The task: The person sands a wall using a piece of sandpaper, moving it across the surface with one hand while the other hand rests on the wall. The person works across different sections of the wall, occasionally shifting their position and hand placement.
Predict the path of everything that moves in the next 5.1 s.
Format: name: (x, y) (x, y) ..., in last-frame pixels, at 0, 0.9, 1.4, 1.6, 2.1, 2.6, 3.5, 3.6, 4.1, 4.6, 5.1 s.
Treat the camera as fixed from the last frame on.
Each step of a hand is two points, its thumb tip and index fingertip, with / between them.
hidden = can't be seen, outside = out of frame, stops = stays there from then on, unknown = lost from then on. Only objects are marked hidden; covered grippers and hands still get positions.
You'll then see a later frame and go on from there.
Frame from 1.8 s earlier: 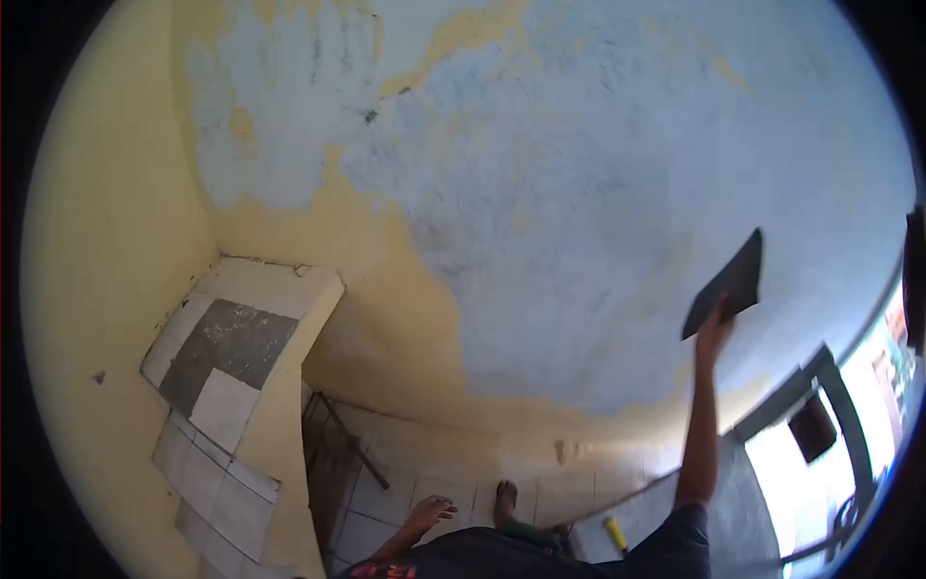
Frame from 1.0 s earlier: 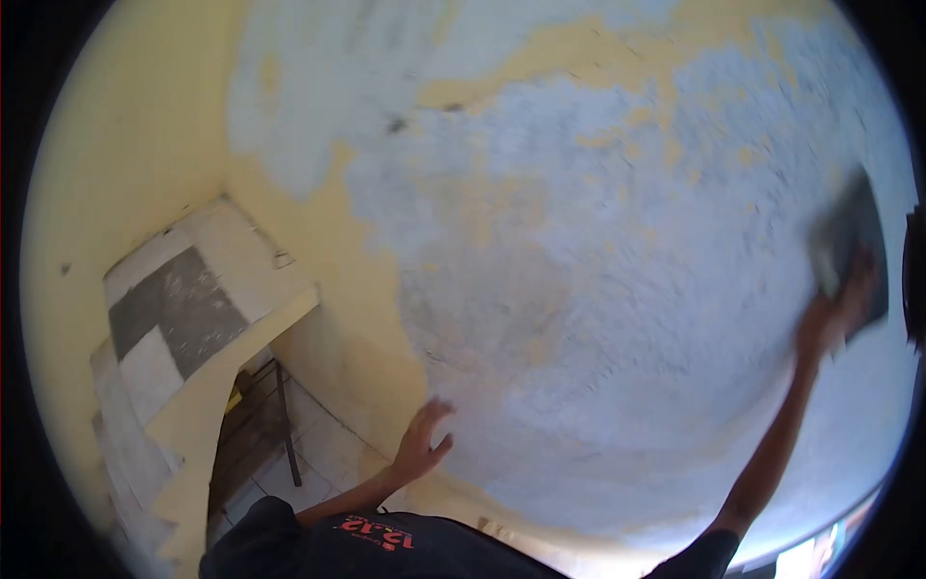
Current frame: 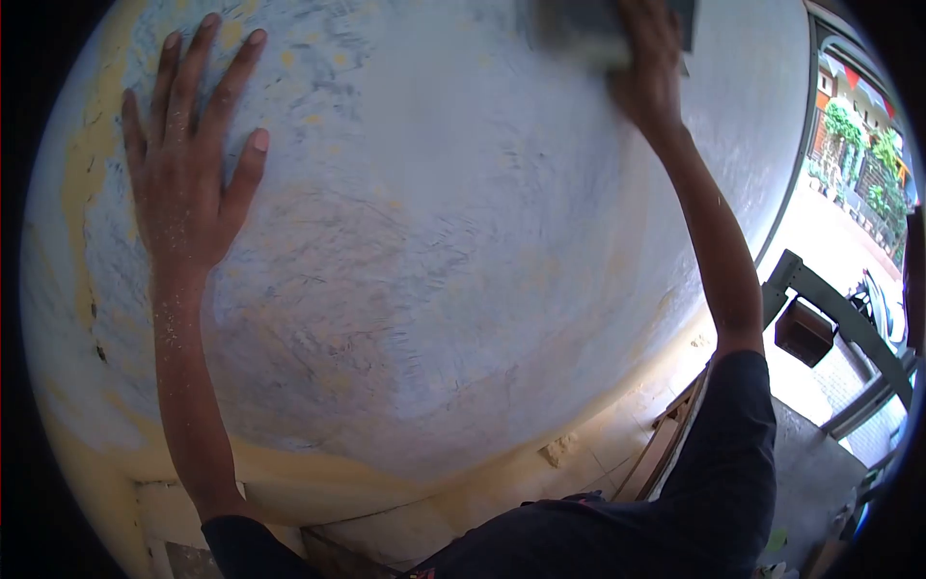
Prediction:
folded dark gray sandpaper sheet: (611, 23) (596, 7) (551, 13) outside (616, 37) (530, 106) (528, 238) (398, 314) (447, 311) (343, 352) (350, 279)
right hand: (591, 67)/(551, 16) (607, 16)/outside (593, 37)/outside (619, 37)/outside (593, 77)/(589, 19) (583, 138)/(539, 83) (484, 286)/(490, 243) (428, 339)/(399, 317) (405, 343)/(395, 324) (348, 368)/(345, 342) (335, 330)/(338, 295)

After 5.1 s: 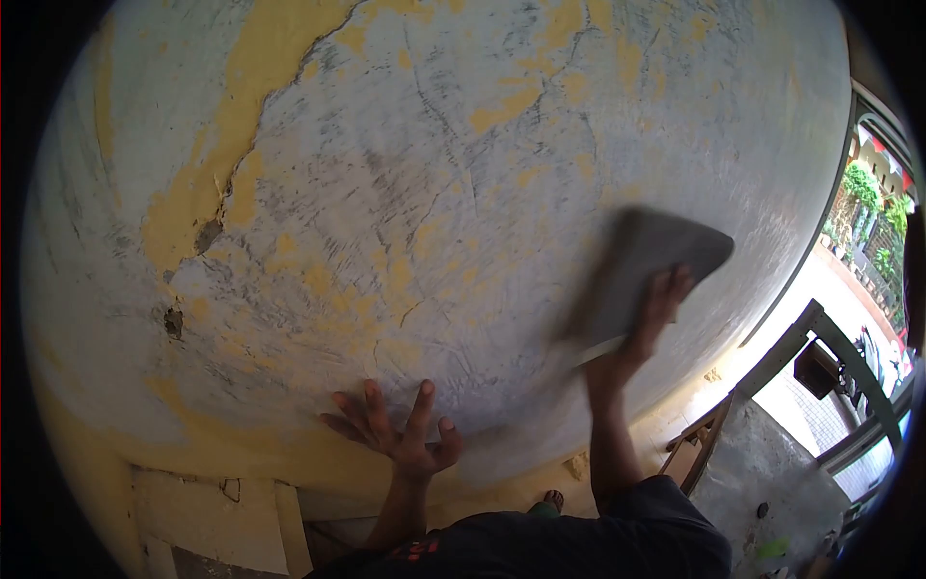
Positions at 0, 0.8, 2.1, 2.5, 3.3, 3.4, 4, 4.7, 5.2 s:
folded dark gray sandpaper sheet: (647, 275) (589, 269) (578, 264) (444, 310) (434, 144) (344, 243) (468, 247) (667, 88) (535, 194)
right hand: (600, 321)/(632, 288) (547, 324)/(571, 287) (483, 348)/(522, 287) (435, 370)/(422, 335) (428, 249)/(415, 152) (406, 291)/(362, 217) (522, 290)/(485, 239) (617, 176)/(622, 100) (593, 229)/(560, 178)

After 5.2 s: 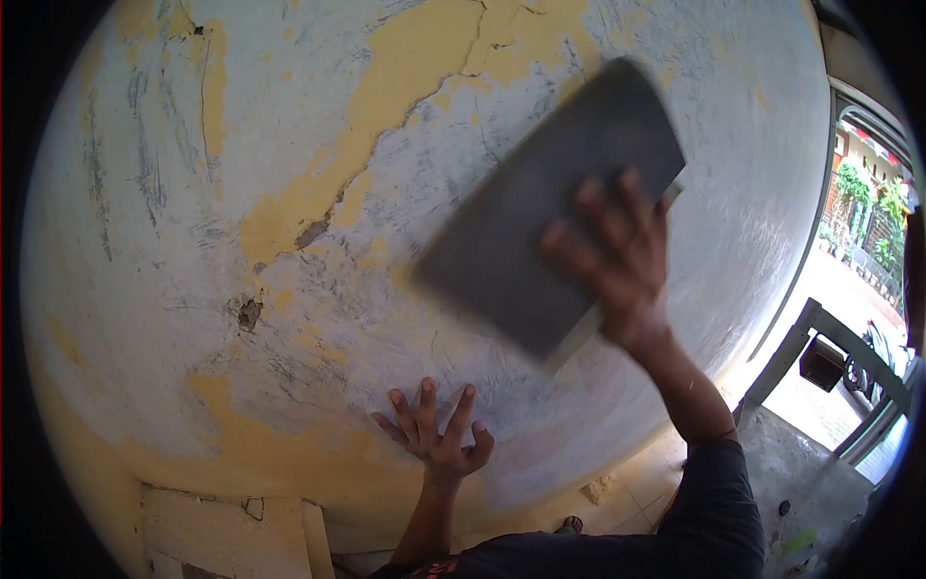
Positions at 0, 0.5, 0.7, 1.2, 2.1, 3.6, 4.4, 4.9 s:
folded dark gray sandpaper sheet: (553, 214) (568, 226) (643, 200) (561, 314) (579, 345) (665, 325) (670, 315) (622, 345)
right hand: (596, 239)/(571, 201) (602, 261)/(577, 220) (612, 264)/(606, 216) (601, 319)/(595, 282) (595, 376)/(592, 348) (655, 357)/(670, 334) (642, 351)/(652, 332) (617, 373)/(630, 351)

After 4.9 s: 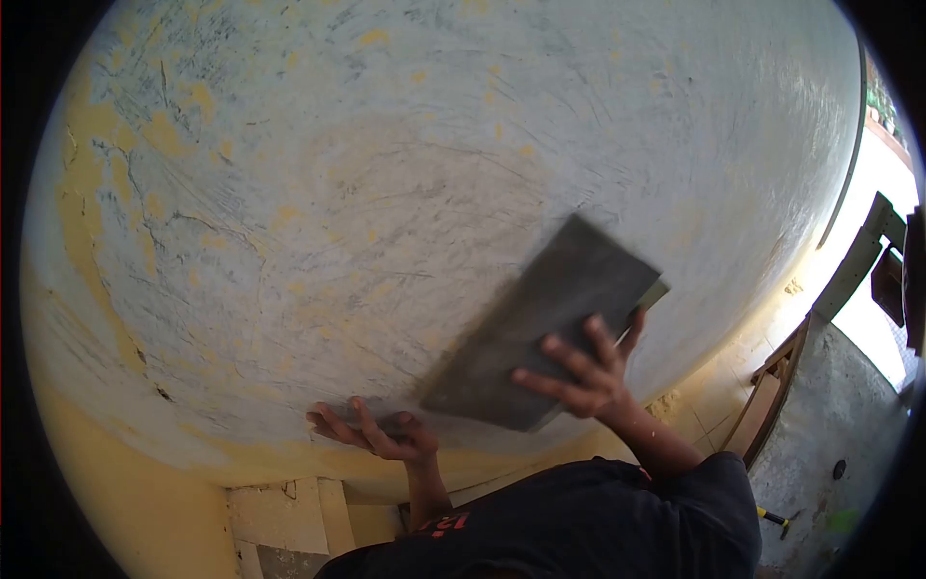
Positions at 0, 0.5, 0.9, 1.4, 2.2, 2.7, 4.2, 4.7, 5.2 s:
folded dark gray sandpaper sheet: (547, 326) (596, 302) (521, 351) (625, 287) (594, 304) (465, 377) (486, 381) (508, 343) (465, 367)
right hand: (547, 364)/(549, 343) (580, 335)/(582, 319) (531, 377)/(521, 362) (584, 330)/(578, 314) (563, 353)/(562, 328) (488, 385)/(478, 366) (504, 395)/(524, 359) (479, 378)/(493, 353) (469, 385)/(454, 376)

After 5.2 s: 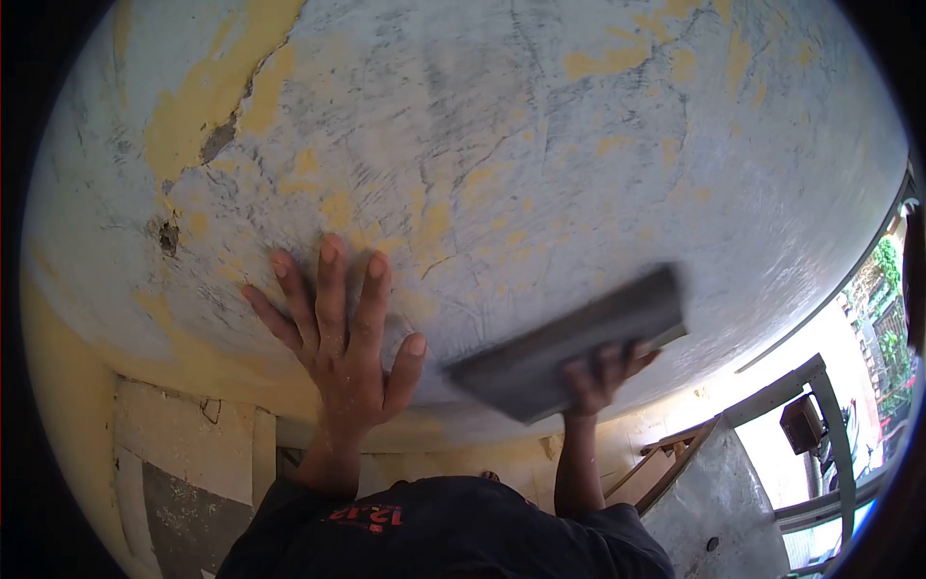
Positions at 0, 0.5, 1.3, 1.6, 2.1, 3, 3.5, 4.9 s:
folded dark gray sandpaper sheet: (576, 347) (522, 356) (650, 311) (656, 298) (566, 297) (633, 231) (707, 97) hidden
right hand: (563, 364)/(569, 352) (534, 371)/(534, 363) (569, 334)/(581, 318) (603, 325)/(630, 305) (537, 333)/(587, 308) (607, 284)/(673, 247) (703, 161)/(779, 115) unknown

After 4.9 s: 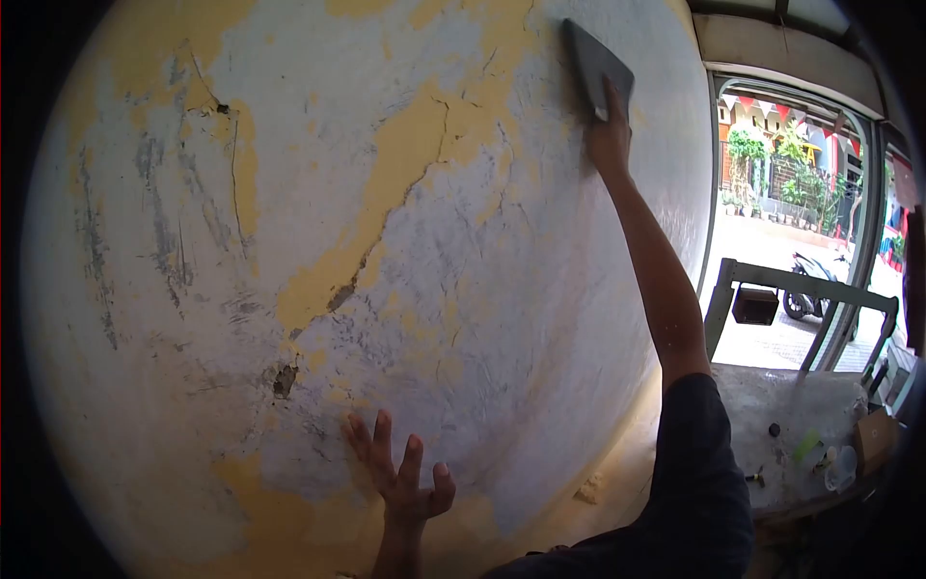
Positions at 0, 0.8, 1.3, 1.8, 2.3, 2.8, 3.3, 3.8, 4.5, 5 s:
folded dark gray sandpaper sheet: (599, 72) (544, 165) (531, 242) (524, 358) (515, 395) (566, 367) (553, 388) (549, 397) (559, 406) (575, 395)
left hand: (438, 472)/(412, 437) (426, 479)/(431, 443) (424, 479)/(419, 441) (411, 484)/(402, 447) (458, 474)/(445, 452) (463, 462)/(451, 433) (451, 470)/(446, 439) (452, 463)/(446, 431) stops
right hand: (592, 128)/(592, 74) (560, 205)/(563, 153) (536, 294)/(546, 244) (529, 400)/(528, 365) (537, 415)/(552, 379) (565, 398)/(583, 365) (569, 410)/(572, 382) (546, 415)/(565, 386) (552, 426)/(579, 395) (563, 421)/(586, 390)

